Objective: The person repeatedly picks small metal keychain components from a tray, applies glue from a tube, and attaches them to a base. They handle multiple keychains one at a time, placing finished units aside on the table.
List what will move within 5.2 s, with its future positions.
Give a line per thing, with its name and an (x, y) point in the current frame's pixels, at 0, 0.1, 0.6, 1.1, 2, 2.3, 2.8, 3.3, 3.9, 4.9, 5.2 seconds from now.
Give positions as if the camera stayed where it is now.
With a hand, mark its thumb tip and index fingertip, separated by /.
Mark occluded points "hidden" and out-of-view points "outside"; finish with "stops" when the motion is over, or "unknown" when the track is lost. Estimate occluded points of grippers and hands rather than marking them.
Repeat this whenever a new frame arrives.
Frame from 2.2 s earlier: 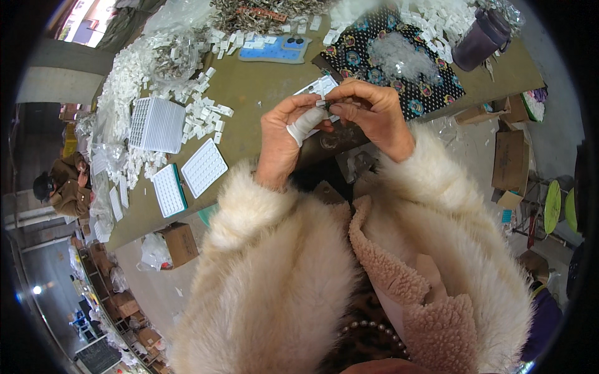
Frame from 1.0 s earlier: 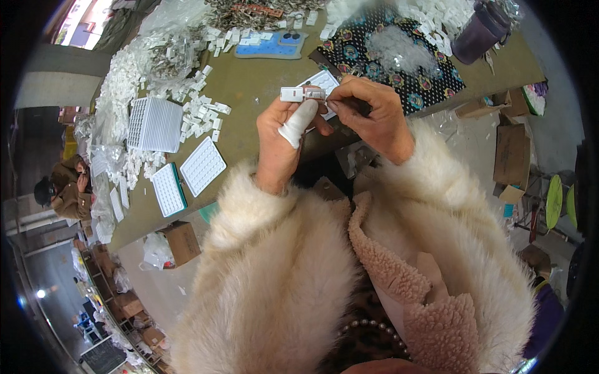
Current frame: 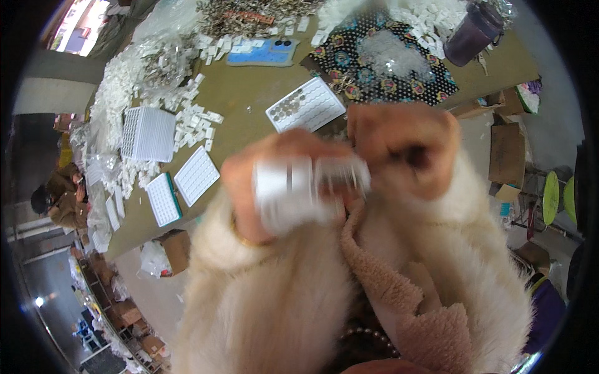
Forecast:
white hinged plastic battery case: (309, 178) (335, 312) hidden hidden (305, 81) (293, 78) (302, 80) (295, 87) (314, 89) (278, 120) (276, 117)
coiled LED light wire: hidden hidden hidden hidden (373, 135) (376, 132) (380, 129) (368, 131) hidden (297, 150) (297, 150)
left hand: (332, 214)/(344, 161) (346, 316)/(368, 266) outside outside (297, 99)/(327, 94) (297, 94)/(316, 94) (308, 95)/(320, 93) (310, 96)/(307, 75) (310, 109)/(322, 101) (279, 131)/(290, 126) (279, 131)/(290, 126)
right hand: (358, 179)/(357, 169) (390, 261)/(387, 246) (401, 333)/(395, 318) (383, 339)/(379, 315) (341, 104)/(335, 100) (331, 96)/(327, 89) (341, 93)/(336, 89) (334, 91)/(330, 86) (329, 114)/(325, 104) (304, 86)/(303, 84) (308, 88)/(310, 86)

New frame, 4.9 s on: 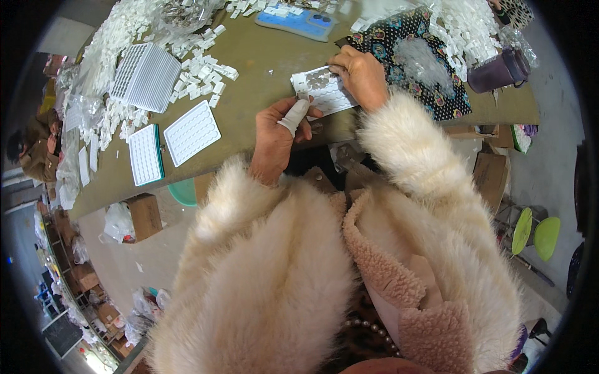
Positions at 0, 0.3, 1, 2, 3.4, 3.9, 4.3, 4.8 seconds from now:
white hinged plastic battery case: (303, 91) (303, 87) (304, 86) (311, 83) (305, 83) (313, 87) (312, 90) (346, 93)
left hand: (303, 102)/(313, 100) (304, 101)/(314, 100) (305, 102)/(316, 99) (313, 101)/(321, 101) (305, 97)/(314, 100) (318, 103)/(323, 102) (320, 104)/(318, 97) (335, 109)/(345, 113)
right hand: (334, 66)/(333, 64) (337, 68)/(340, 67) (334, 70)/(335, 67) (334, 88)/(336, 80) (334, 73)/(329, 70) (327, 93)/(322, 84) (326, 100)/(322, 93) (342, 90)/(334, 85)

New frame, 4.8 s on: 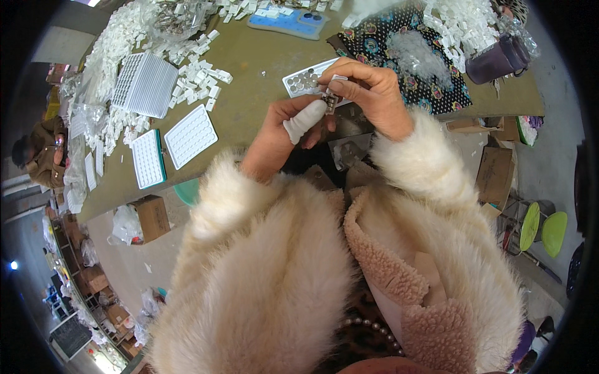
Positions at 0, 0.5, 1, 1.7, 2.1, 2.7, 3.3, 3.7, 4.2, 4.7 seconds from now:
white hinged plastic battery case: (334, 91) (317, 92) hidden hidden (348, 89) (343, 96) (346, 100) (341, 99) (343, 100) (339, 97)
coiled LED light wire: hidden (324, 139) (335, 128) (326, 121) (334, 128) (322, 123) (323, 119) (317, 112) (309, 105) (316, 114)
left hand: (324, 107)/(335, 111) (302, 92)/(318, 91) (305, 92)/(325, 85) (311, 95)/(327, 93) (332, 91)/(346, 94) (324, 91)/(341, 97) (332, 97)/(341, 103) (327, 96)/(336, 95) (332, 93)/(335, 95) (323, 93)/(334, 100)
right hand: (329, 88)/(321, 83) (319, 107)/(312, 84) (327, 99)/(328, 88) (392, 58)/(394, 57) (358, 75)/(353, 76) (350, 83)/(349, 87) (347, 85)/(346, 88) (347, 92)/(347, 89) (345, 93)/(349, 95) (347, 92)/(347, 88)

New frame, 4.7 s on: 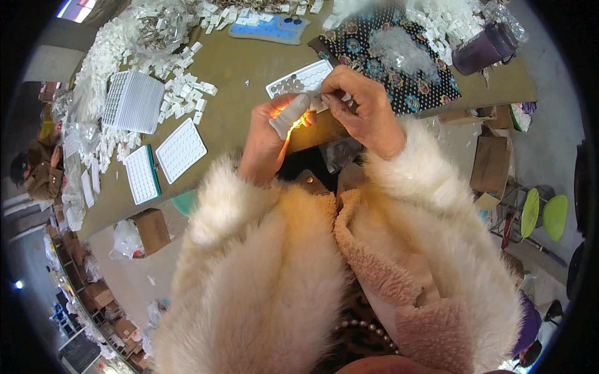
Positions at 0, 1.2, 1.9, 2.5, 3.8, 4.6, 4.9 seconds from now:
white hinged plastic battery case: (318, 103) (316, 6) (300, 4) hidden hidden hidden hidden
white hinged plastic battery case: hidden hidden (239, 84) (242, 85) (309, 102) (309, 110) (292, 110)
small circuit board with coiled wire: hidden hidden (285, 131) (283, 130) (307, 85) (328, 70) (336, 77)
left hand: (304, 99)/(317, 105) (253, 87)/(269, 105) (250, 90)/(269, 82) (252, 92)/(268, 81) (311, 118)/(307, 98) (317, 116)/(316, 88) (307, 119)/(303, 99)
right hand: (329, 96)/(329, 92) (334, 25)/(330, 25) (276, 70)/(279, 68) (291, 15)/outside (302, 78)/(292, 70) (332, 65)/(316, 52) (338, 60)/(316, 54)

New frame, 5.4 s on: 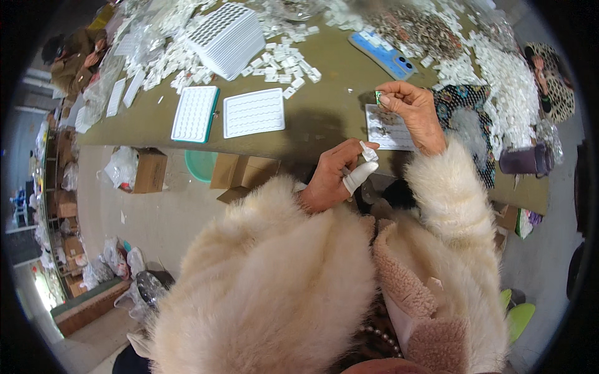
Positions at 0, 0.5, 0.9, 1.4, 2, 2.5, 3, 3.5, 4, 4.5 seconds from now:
white hinged plastic battery case: (369, 152) (364, 153) (355, 146) (353, 144) (353, 143) (342, 143) (350, 132) (361, 105) (409, 144) (381, 329)
green circuit board strip with coiled wires: hidden hidden hidden (415, 25) (312, 122) (300, 124) (379, 120) (409, 112) (418, 125) (476, 283)
small circuit board with coiled wire: (381, 105) (270, 105) (224, 95) stops
left hand: (372, 165)/(377, 149) (367, 170)/(371, 156) (359, 162)/(364, 151) (356, 160)/(361, 150) (358, 160)/(362, 149) (346, 157)/(349, 142) (348, 144)/(352, 127) (371, 117)/(376, 95) (405, 153)/(416, 130) (424, 241)/(449, 226)
right hand: (384, 99)/(378, 91) (328, 63)/(321, 49) (399, 53)/(394, 46) (425, 21)/(428, 18) (356, 68)/(348, 62) (320, 120)/(307, 105) (380, 120)/(377, 97) (415, 118)/(415, 93) (422, 128)/(431, 98) (478, 304)/(507, 308)

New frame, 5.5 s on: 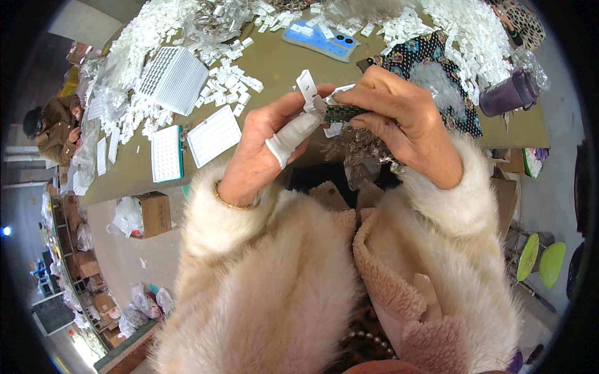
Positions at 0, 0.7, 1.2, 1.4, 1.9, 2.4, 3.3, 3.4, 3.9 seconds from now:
white hinged plastic battery case: (311, 93) (335, 101) (331, 112) (329, 117) (332, 123) (312, 101) (330, 104) stops
green circuit board strip with coiled wires: (351, 123) (365, 131) (361, 142) (354, 145) (383, 128) (404, 116) (426, 110) stops
left hand: (319, 116)/(331, 96) (330, 123)/(337, 105) (331, 131)/(327, 116) (330, 134)/(326, 125) (335, 134)/(333, 128) (319, 109)/(329, 108) (335, 110)/(340, 101) (338, 113)/(339, 100) (335, 113)/(343, 106)
right hand: (360, 124)/(344, 99) (360, 129)/(353, 109) (350, 135)/(346, 124) (346, 141)/(348, 133) (345, 142)/(350, 140) (403, 101)/(405, 98) (361, 116)/(363, 114) (361, 118)/(364, 118) (355, 114)/(356, 115)

